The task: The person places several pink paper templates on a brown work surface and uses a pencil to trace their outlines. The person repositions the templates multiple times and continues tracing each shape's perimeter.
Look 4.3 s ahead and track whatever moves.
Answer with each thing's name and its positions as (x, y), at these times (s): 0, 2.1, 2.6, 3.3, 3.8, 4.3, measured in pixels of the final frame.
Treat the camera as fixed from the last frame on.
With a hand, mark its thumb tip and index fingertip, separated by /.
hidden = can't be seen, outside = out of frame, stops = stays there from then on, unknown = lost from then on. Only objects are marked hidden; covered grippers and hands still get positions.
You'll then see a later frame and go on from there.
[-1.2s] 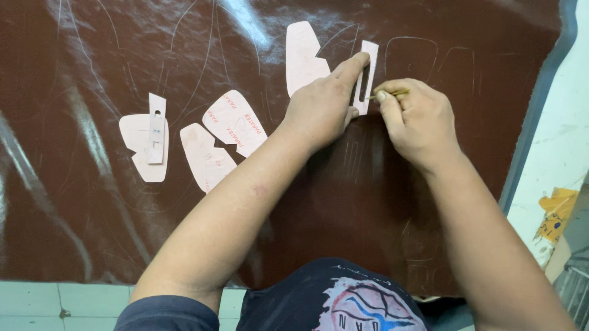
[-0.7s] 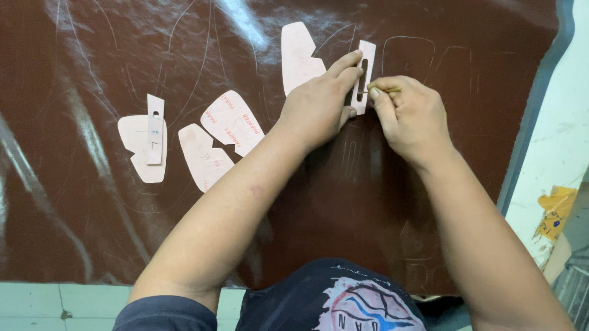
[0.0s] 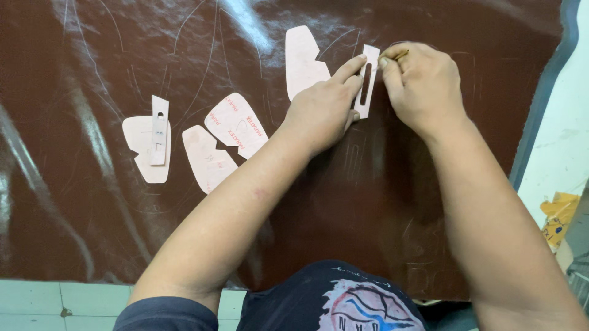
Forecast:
thin yellow pencil: (397, 55) (457, 247) (437, 313) (395, 291) (446, 263) hidden
brown leather sheet: (212, 85) (212, 85) (212, 85) (212, 85) (212, 85) (177, 103)
right hand: (385, 61)/(388, 65) (448, 251)/(455, 242) (428, 314)/(432, 303) (392, 299)/(394, 275) (433, 266)/(451, 252) (479, 289)/(468, 286)

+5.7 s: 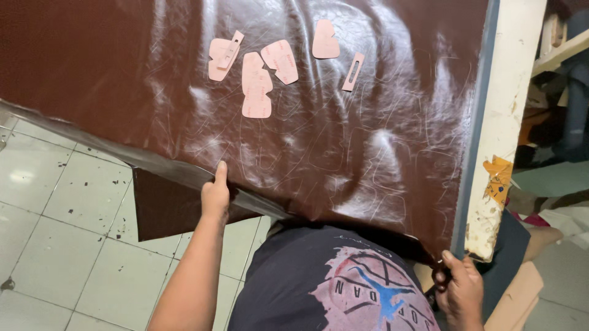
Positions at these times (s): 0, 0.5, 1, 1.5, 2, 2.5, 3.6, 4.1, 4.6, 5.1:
thin yellow pencil: (444, 253) (450, 253) (446, 246) (405, 198) (361, 147) (368, 142) (364, 163) (315, 154) (315, 146) (315, 146)
brown leather sheet: (235, 66) (239, 69) (238, 83) (247, 76) (259, 99) (244, 81) (231, 75) (236, 75) (236, 75) (230, 62)
left hand: (222, 163)/(234, 182) (224, 168)/(228, 187) (224, 169)/(225, 187) (242, 166)/(248, 180) (153, 230)/(156, 229) (153, 283)/(154, 280) (97, 113)/(108, 124) (105, 120)/(117, 140) (119, 132)/(115, 158) (176, 113)/(180, 86)
right hand: (447, 254)/(449, 258) (433, 246)/(433, 250) (426, 242)/(425, 245) (438, 220)/(446, 222) (353, 145)/(362, 148) (360, 140)/(368, 145) (358, 159)/(366, 166) (308, 152)/(315, 153) (307, 145)/(319, 142) (307, 144)/(318, 140)

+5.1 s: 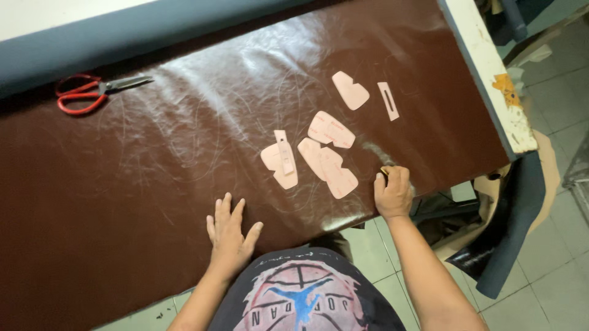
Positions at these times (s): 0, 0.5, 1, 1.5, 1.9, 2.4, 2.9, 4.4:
thin yellow pencil: (385, 171) (424, 127) (439, 121) (443, 120) (442, 117) (397, 122) hidden hidden
plain pink notched template: (350, 91) (350, 91) (350, 91) (350, 91) (350, 91) (350, 91) (350, 91) (376, 115)
pink notched template with red print: (330, 130) (330, 130) (330, 130) (330, 130) (330, 130) (330, 130) (330, 130) (293, 108)
pink notched template with faint print: (317, 157) (317, 157) (317, 157) (317, 157) (317, 157) (297, 135) (289, 132) (285, 134)
pink notched template with faint print: (339, 179) (339, 179) (339, 179) (339, 179) (339, 179) (324, 152) (319, 145) (307, 151)
pale pink notched template: (278, 165) (278, 165) (278, 165) (278, 165) (278, 165) (278, 138) stops
pink strip template with small hole: (285, 152) (285, 152) (285, 152) (285, 152) (285, 152) (284, 123) stops
left hand: (258, 225)/(240, 200) (267, 186)/(237, 173) (265, 190)/(232, 178) (270, 189)/(235, 178) (313, 191)/(286, 169) (316, 170)/(293, 149) (322, 175)/(298, 161) (327, 138)/(317, 118)
right hand: (376, 173)/(383, 165) (417, 134)/(422, 125) (432, 130)/(440, 114) (435, 128)/(443, 113) (434, 125)/(440, 112) (393, 130)/(395, 113) (385, 115)/(386, 102) (379, 123)/(377, 123)

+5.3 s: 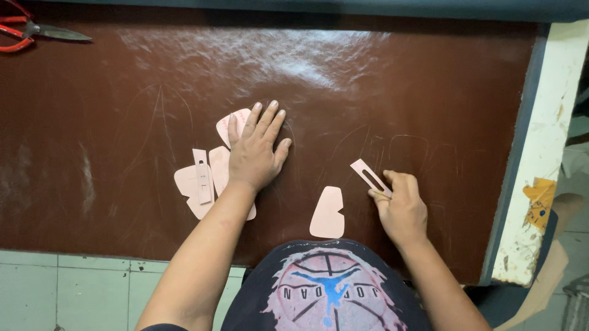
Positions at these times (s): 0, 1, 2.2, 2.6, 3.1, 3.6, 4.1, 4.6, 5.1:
thin yellow pencil: (379, 192) (321, 154) hidden hidden (356, 205) (357, 188) (358, 171) (354, 123) (345, 121)
pink strip template with long slot: (371, 179) (310, 127) stops
plain pink notched template: (328, 213) (328, 213) (328, 213) (328, 213) (328, 213) (336, 177) (358, 186) (326, 121) (323, 125)
left hand: (288, 142)/(281, 112) (291, 140)/(302, 117) (303, 147)/(304, 116) stops
right hand: (372, 190)/(384, 176) (316, 155)/(315, 142) (319, 157)/(316, 142) (361, 181)/(362, 173) (347, 193)/(353, 185) (336, 175)/(329, 155) (360, 193)/(364, 169) (335, 125)/(343, 118) (330, 130)/(341, 118)

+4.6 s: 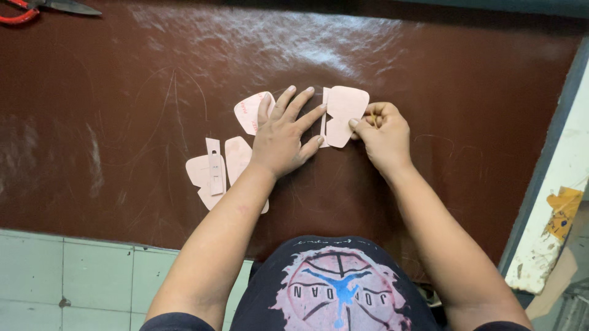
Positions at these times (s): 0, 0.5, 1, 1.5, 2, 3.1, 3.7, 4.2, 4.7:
thin yellow pencil: (375, 118) (365, 116) (356, 136) (347, 158) (349, 157) hidden (357, 139) stops
pink strip template with long slot: (325, 117) (325, 117) (325, 117) (323, 118) (316, 112) (264, 97) stops
pink notched template with red print: (255, 115) (255, 115) (255, 115) (255, 115) (248, 118) (239, 123) stops
left hand: (322, 140)/(324, 107) (321, 141)/(323, 108) (321, 141)/(323, 108) (320, 141)/(323, 109) (315, 135)/(311, 105) (321, 147)/(326, 124) (300, 150)/(309, 137) unknown
right hand: (355, 120)/(363, 112) (349, 124)/(361, 112) (344, 130)/(357, 122) (340, 151)/(347, 137) (339, 151)/(351, 141) (371, 146)/(373, 133) (344, 144)/(352, 123) stops

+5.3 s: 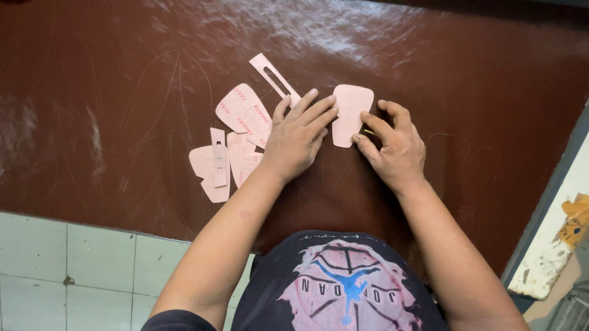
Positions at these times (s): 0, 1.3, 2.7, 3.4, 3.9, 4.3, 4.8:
thin yellow pencil: (370, 131) (373, 129) (398, 101) (379, 129) (385, 110) (389, 94) hidden
plain pink notched template: (352, 114) (351, 114) (349, 129) (342, 148) (371, 124) (351, 110) (353, 113)
left hand: (324, 133)/(336, 108) (334, 143)/(343, 121) (347, 162)/(339, 118) (326, 144)/(345, 135) (316, 130)/(319, 107) (334, 136)/(346, 109) (335, 138)/(344, 111)
right hand: (354, 139)/(365, 117) (358, 137)/(370, 113) (373, 106)/(371, 102) (361, 141)/(358, 123) (390, 112)/(383, 97) (379, 97)/(380, 84) (359, 151)/(364, 133)

